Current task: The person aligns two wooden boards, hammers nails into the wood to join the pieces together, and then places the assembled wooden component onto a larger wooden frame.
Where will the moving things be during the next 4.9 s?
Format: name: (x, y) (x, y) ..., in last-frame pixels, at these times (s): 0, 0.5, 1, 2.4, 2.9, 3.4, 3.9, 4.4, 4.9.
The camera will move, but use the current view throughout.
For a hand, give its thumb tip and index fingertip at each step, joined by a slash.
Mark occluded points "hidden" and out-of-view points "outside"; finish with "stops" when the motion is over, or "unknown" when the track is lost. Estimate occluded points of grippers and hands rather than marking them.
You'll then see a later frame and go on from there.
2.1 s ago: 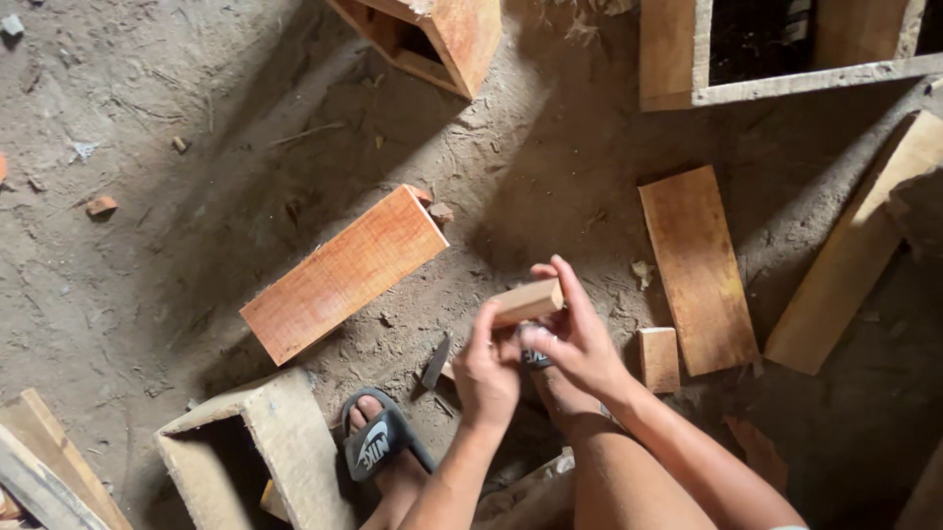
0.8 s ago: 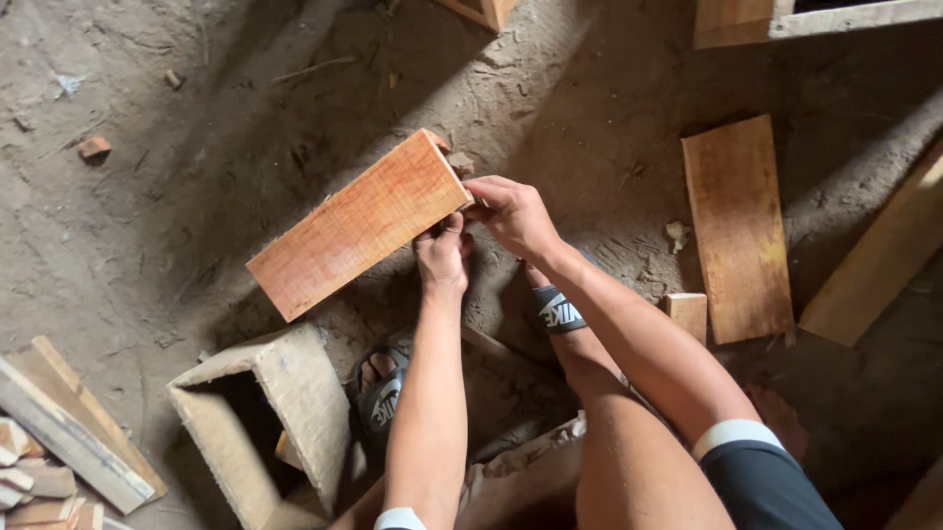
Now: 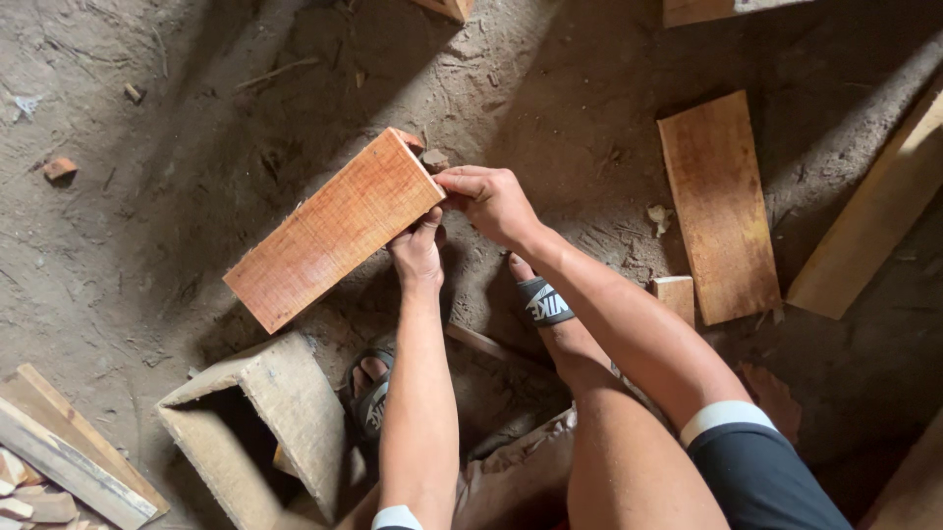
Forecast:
small wooden block: (439, 202) (434, 200) (444, 197) (435, 181) (435, 181) (435, 181) (435, 181) hidden hidden
hammer with wooden handle: (486, 346) (486, 346) (486, 346) (486, 346) (454, 345) (562, 152) (605, 209) (598, 219) (489, 215)
left hand: (438, 208)/(420, 190) (434, 211)/(420, 195) (437, 213)/(423, 203) (422, 346)/(420, 330) (354, 308)/(359, 310) (333, 203)/(323, 194) (395, 175)/(392, 166) (416, 173)/(415, 164) (412, 171)/(425, 171)
right hand: (451, 202)/(431, 180) (454, 205)/(429, 184) (482, 193)/(471, 180) (584, 362)/(581, 341) (471, 367)/(469, 346) (528, 202)/(509, 193) (602, 263)/(601, 262) (618, 316)/(614, 297) (543, 292)/(535, 258)

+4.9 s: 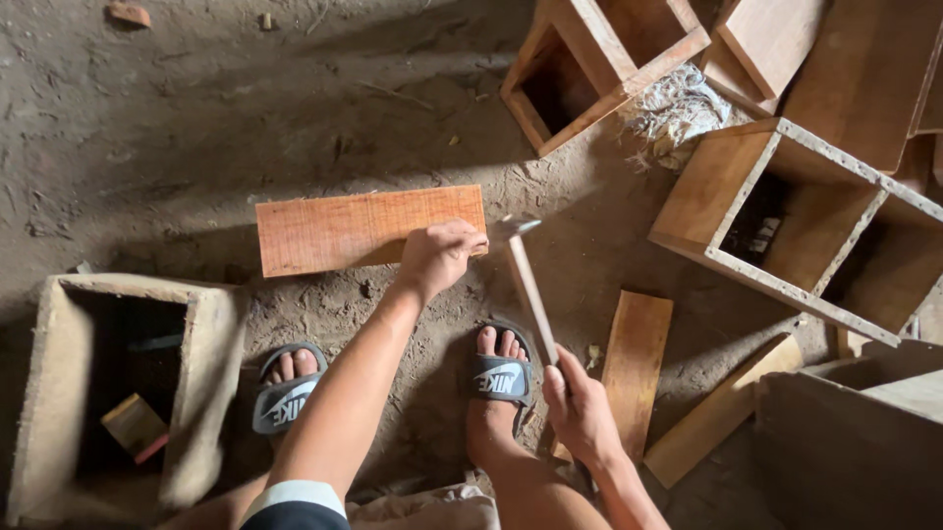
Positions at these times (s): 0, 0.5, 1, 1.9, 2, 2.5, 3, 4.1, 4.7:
hammer with wooden handle: (532, 297) (531, 309) (545, 304) (545, 339) (534, 324) (532, 314) (570, 322) (643, 364) (566, 316)
left hand: (473, 233)/(481, 240) (477, 236)/(482, 240) (471, 238)/(477, 241) (425, 231)/(417, 233) (428, 233)/(421, 236) (435, 238)/(420, 234) (432, 237)/(418, 237) (435, 236)/(424, 237) (437, 239)/(428, 240)
right hand: (550, 371)/(547, 344) (540, 377)/(542, 349) (551, 383)/(548, 355) (552, 402)/(553, 370) (546, 393)/(547, 365) (545, 378)/(549, 371) (560, 391)/(562, 398) (566, 405)/(556, 399) (551, 377)/(549, 376)

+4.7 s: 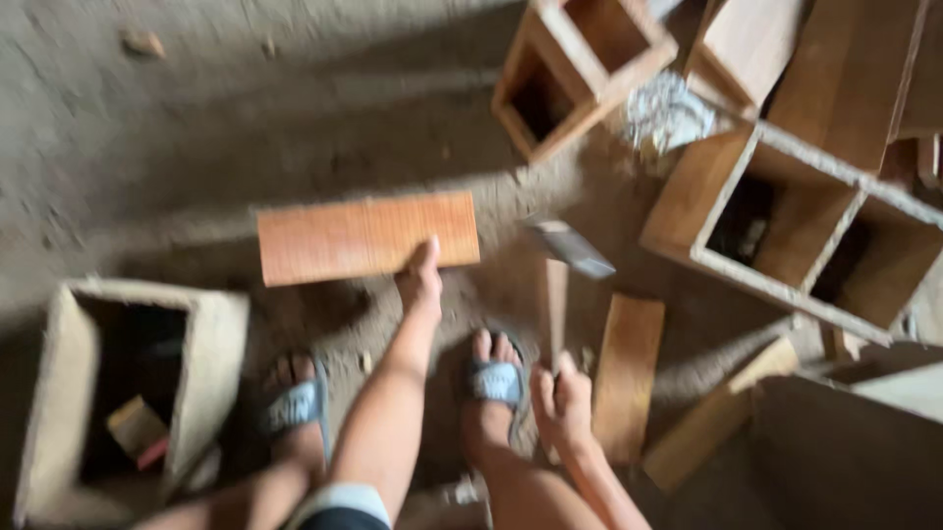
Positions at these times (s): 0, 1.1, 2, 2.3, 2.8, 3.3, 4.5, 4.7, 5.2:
reddish wooden box assembly: (368, 237) (359, 231) (359, 231) (359, 231) (359, 231) (359, 231) (354, 243) (352, 237) (347, 234)
hammer with wooden handle: (556, 302) (526, 349) (522, 343) (526, 344) (524, 341) (496, 305) (503, 313) (565, 353) (500, 306)
left hand: (432, 231)/(425, 233) (386, 318)/(387, 318) (424, 229)/(417, 228) (423, 247)/(421, 247) (451, 241)/(454, 236) (448, 238)/(457, 244) (408, 216)/(412, 217) (410, 221)/(414, 222) (401, 210)/(407, 211)
right hand: (541, 361)/(540, 360) (509, 395)/(512, 405) (506, 392)/(506, 396) (511, 392)/(510, 396) (516, 392)/(517, 401) (517, 379)/(531, 387) (513, 388)/(514, 390) (513, 385)/(518, 382) (507, 366)/(511, 365)

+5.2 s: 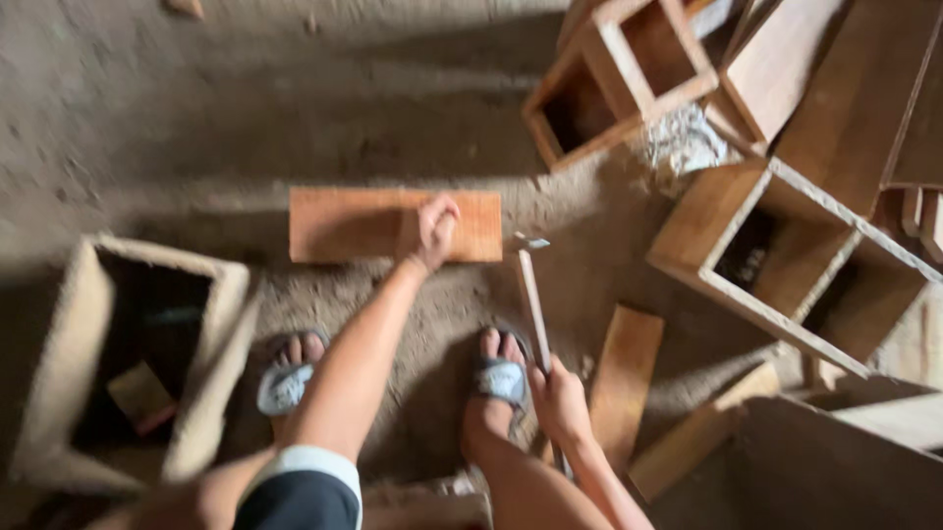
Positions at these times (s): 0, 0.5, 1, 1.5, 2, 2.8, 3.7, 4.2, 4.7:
small wooden block: hidden hidden hidden hidden (464, 297) (476, 302) (386, 358) (354, 381) (360, 390)
reddish wooden box assembly: (395, 225) (392, 216) (392, 230) (388, 273) (397, 245) (409, 244) (355, 273) (326, 293) (326, 304)
hammer with wooden handle: (535, 309) (533, 310) (573, 349) stops
left hand: (447, 208)/(451, 210) (448, 209)/(453, 212) (411, 216)/(388, 215) (312, 251)/(279, 264) (335, 180)/(323, 200) (303, 292)/(275, 294) (326, 270)/(311, 263) (301, 289)/(287, 292) (304, 300)/(300, 300)
right hand: (531, 367)/(534, 366) (525, 371)/(525, 377) (556, 382)/(563, 373) (466, 271)/(470, 256) (429, 357)/(426, 318) (587, 402)/(643, 397) (588, 400)/(641, 397) (586, 411)/(635, 406) (587, 411)/(636, 405)

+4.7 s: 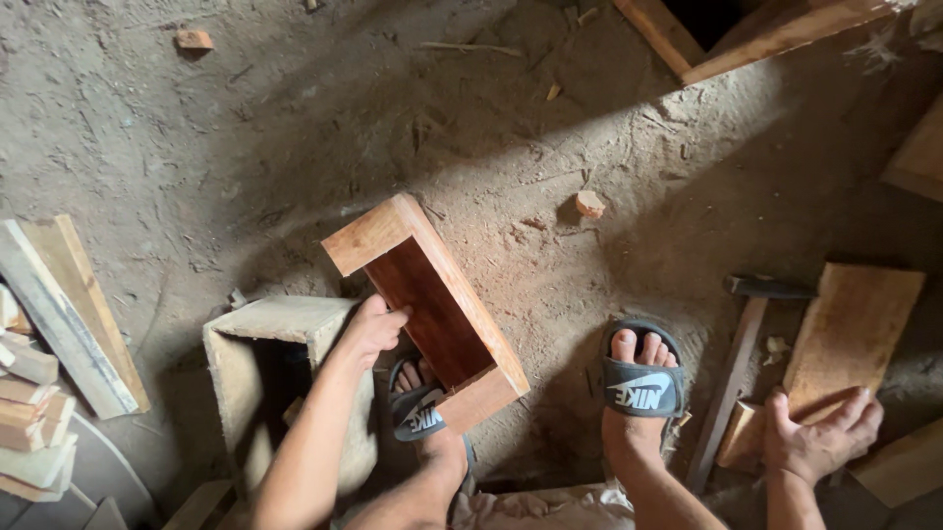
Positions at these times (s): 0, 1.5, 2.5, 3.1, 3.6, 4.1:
reddish wooden box assembly: (430, 312) (550, 225) stops
yellowish-brown wooden board: (844, 349) (427, 275) (462, 275) (484, 266) (572, 255) (551, 284)
left hand: (410, 309)/(408, 307) (446, 297)/(437, 291) (409, 150)/(424, 159) (377, 237)/(382, 238) unknown
right hand: (776, 396)/(862, 394) (519, 356)/(540, 301) (559, 377)/(554, 321) (638, 290)/(662, 252) (630, 275)/(638, 257) (628, 273)/(622, 270)

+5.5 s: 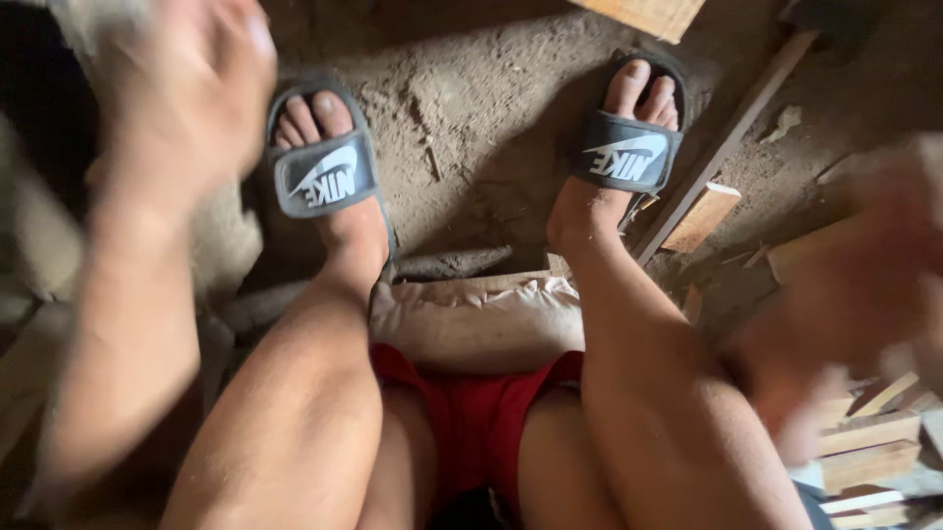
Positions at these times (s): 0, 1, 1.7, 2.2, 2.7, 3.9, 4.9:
yellowish-brown wooden board: (644, 13) (644, 13) (644, 13) outside outside outside outside
left hand: (244, 62)/(248, 49) (219, 238)/(256, 236) (389, 99)/(401, 88) outside outside outside (388, 159)/(396, 122)
right hand: (712, 77)/(711, 53) (708, 132)/(695, 136) (661, 168)/(679, 128) (629, 130)/(639, 105) (644, 117)/(641, 104) (642, 117)/(685, 81) (702, 190)/(771, 167)

